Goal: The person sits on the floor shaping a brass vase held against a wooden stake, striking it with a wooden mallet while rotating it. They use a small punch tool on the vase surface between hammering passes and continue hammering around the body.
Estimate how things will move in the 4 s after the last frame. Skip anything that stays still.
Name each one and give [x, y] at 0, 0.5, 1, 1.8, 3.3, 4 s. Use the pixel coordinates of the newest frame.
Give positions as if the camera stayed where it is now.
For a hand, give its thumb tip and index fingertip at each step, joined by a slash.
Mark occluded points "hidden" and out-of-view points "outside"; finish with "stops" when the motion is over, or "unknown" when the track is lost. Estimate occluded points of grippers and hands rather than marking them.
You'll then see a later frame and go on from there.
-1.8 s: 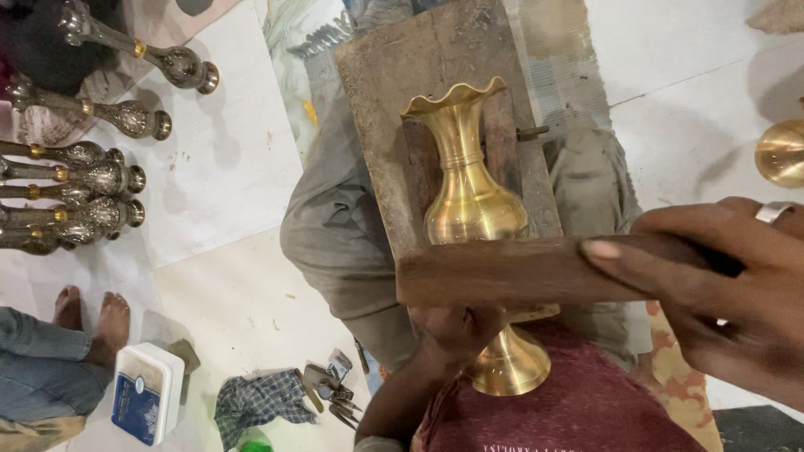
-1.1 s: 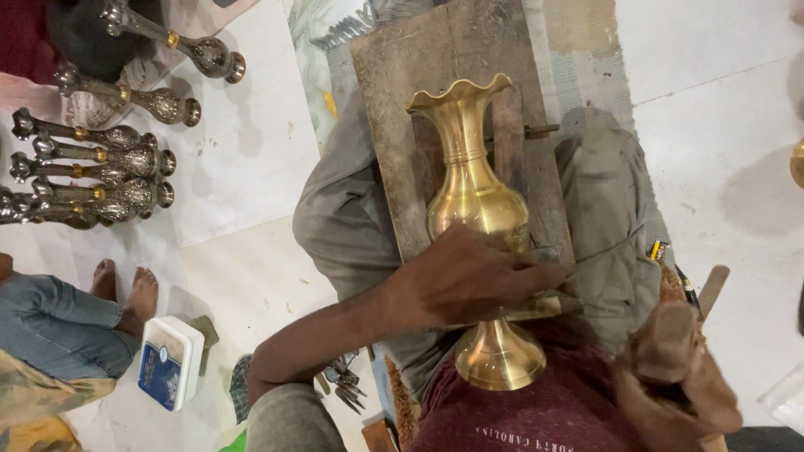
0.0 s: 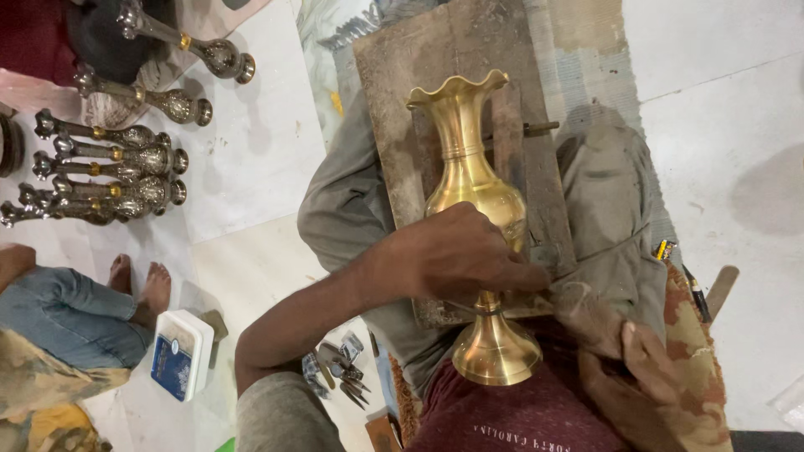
wooden mallet stick: [598, 326] hidden hidden [558, 241] [509, 240] [579, 244]
small metal punch: hidden [425, 231] [448, 219] hidden hidden hidden
plain brass vase with fluted rim: [477, 207] [486, 220] [511, 210] [480, 203] stops
left hand: [507, 275]/[539, 272] [450, 241]/[441, 221] [472, 230]/[459, 209] [510, 261]/[511, 261] [506, 262]/[491, 244] [515, 256]/[517, 240]
right hand: [616, 362]/[608, 347] [564, 408]/[567, 355] [583, 379]/[577, 351] [651, 249]/[555, 211] [637, 254]/[506, 220] [687, 278]/[618, 192]

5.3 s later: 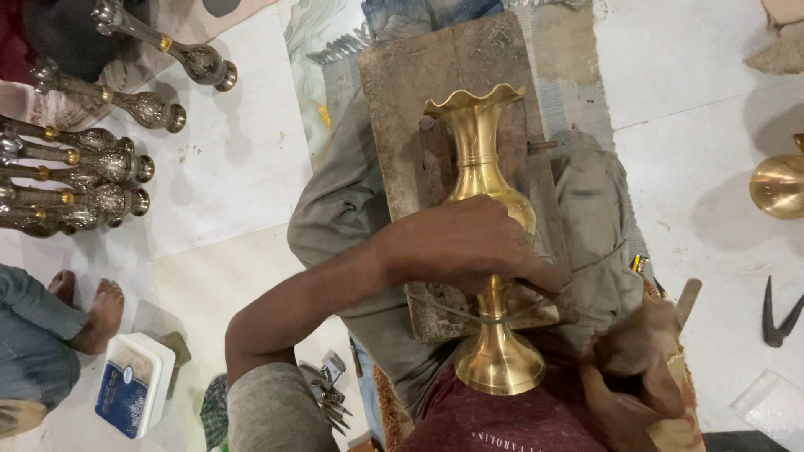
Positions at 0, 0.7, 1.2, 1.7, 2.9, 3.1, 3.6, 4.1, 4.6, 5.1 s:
wooden mallet stick: [632, 345] [611, 331] [602, 352] [592, 376] [487, 247] [465, 246] [504, 252] [614, 247] [745, 353] [676, 377]
plain brass vase with fluted rim: [492, 203] [492, 203] [493, 226] [486, 211] stops
left hand: [507, 267]/[564, 278] [492, 268]/[539, 270] [476, 264]/[468, 240] [485, 257]/[479, 242] [499, 282]/[495, 271] [495, 282]/[486, 266] [504, 278]/[495, 264] [520, 280]/[519, 253] [531, 289]/[565, 266] [526, 303]/[567, 284]
right hand: [587, 355]/[613, 336] [622, 361]/[639, 339] [576, 388]/[566, 364] [599, 397]/[591, 345] [632, 275]/[507, 230] [614, 276]/[489, 239] [615, 270]/[493, 234] [710, 299]/[645, 234] [668, 364]/[693, 336] [625, 367]/[650, 359]

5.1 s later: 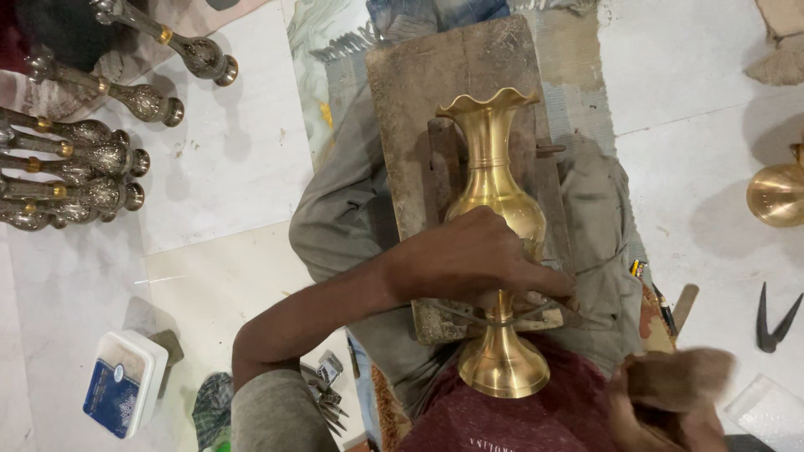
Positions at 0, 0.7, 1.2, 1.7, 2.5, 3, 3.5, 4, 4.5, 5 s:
wooden mallet stick: [672, 380] [632, 333] [558, 263] [509, 305] [506, 288] [497, 257] [550, 266] [585, 306] [587, 283] [524, 266]
small metal punch: hidden [466, 251] [476, 278] hidden hidden hidden hidden hidden hidden hidden
left hand: [528, 306]/[569, 287] [497, 253]/[499, 228] [471, 286]/[477, 260] [486, 296]/[487, 277] [474, 291]/[448, 283] [462, 289]/[475, 276] [482, 291]/[512, 256] [507, 282]/[521, 281] [468, 285]/[503, 252] [452, 301]/[460, 294]
right hand: [622, 370]/[646, 363] [583, 353]/[605, 337] [608, 311]/[606, 253] [635, 320]/[542, 276] [591, 325]/[509, 278] [616, 293]/[536, 243] [644, 324]/[632, 248] [604, 343]/[626, 320] [579, 342]/[610, 294] [624, 322]/[571, 257]

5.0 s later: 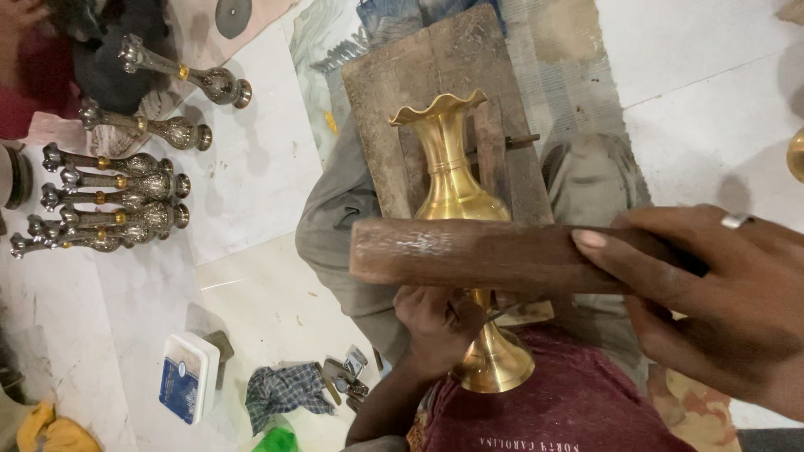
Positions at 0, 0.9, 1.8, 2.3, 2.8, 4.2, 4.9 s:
wooden mallet stick: [521, 256] [486, 308] [517, 259] [585, 282] [576, 278] [574, 279] [605, 263]
small metal punch: hidden [448, 271] hidden hidden hidden hidden [436, 244]
left hand: [459, 294]/[466, 287] [488, 300]/[473, 273] [478, 287]/[481, 267] [493, 290]/[522, 246] [464, 291]/[470, 285] [466, 299]/[466, 299] [455, 253]/[446, 244]
right hand: [636, 309]/[566, 245] [563, 344]/[489, 293] [593, 297]/[563, 234] [606, 350]/[635, 286] [644, 334]/[632, 287] [642, 320]/[624, 279] [597, 335]/[612, 292]

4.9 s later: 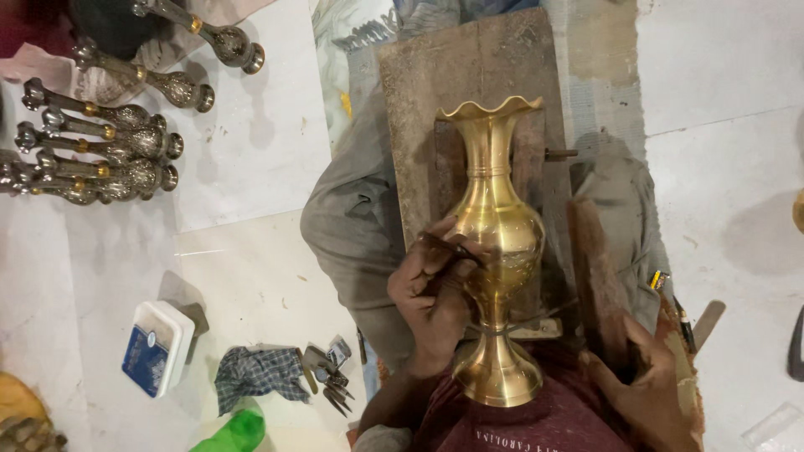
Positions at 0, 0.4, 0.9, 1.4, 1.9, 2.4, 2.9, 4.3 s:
wooden mallet stick: [601, 286] [606, 247] [528, 251] [555, 213] [642, 257] [644, 318] [652, 322] [667, 264]
small metal punch: [448, 247] [491, 259] hidden hidden hidden hidden hidden [376, 228]
left hand: [466, 259]/[460, 248] [496, 260]/[482, 234] [492, 278]/[494, 253] [514, 294]/[513, 240] [548, 309]/[552, 261] [533, 280]/[583, 265] [526, 261]/[600, 277] [393, 236]/[382, 222]
right hand: [584, 356]/[604, 316] [611, 311]/[631, 238] [658, 281]/[555, 222] [678, 272]/[604, 189] [681, 315]/[696, 250] [622, 351]/[666, 320] [612, 359]/[648, 331] [632, 292]/[640, 274]

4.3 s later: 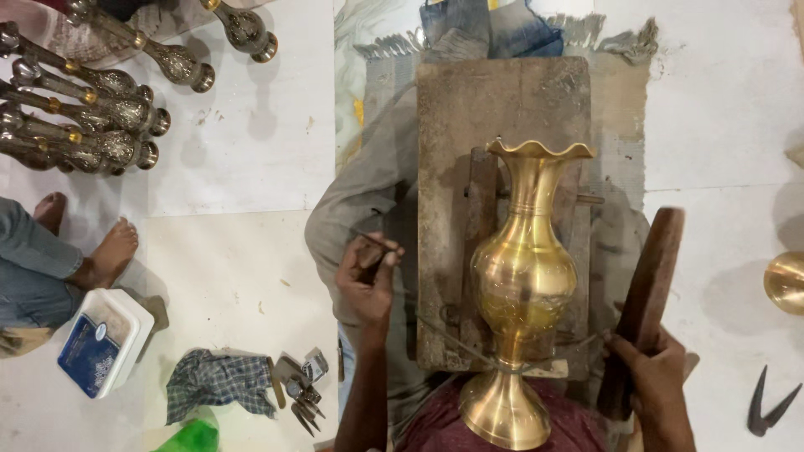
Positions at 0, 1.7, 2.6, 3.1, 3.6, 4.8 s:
wooden mallet stick: [642, 311] [705, 362] [657, 371] [637, 286] [564, 261] [640, 294]
small metal punch: [374, 242] [425, 272] [357, 262] [496, 272] [507, 283] hidden
left hand: [390, 252]/[381, 237] [430, 264]/[430, 262] [358, 262]/[366, 254] [502, 280]/[514, 247] [508, 296]/[495, 267] [538, 328]/[568, 274]
right hand: [608, 335]/[616, 318] [633, 368]/[642, 357] [615, 391]/[619, 396] [604, 343]/[615, 334] [655, 323]/[627, 245] [686, 342]/[694, 272]

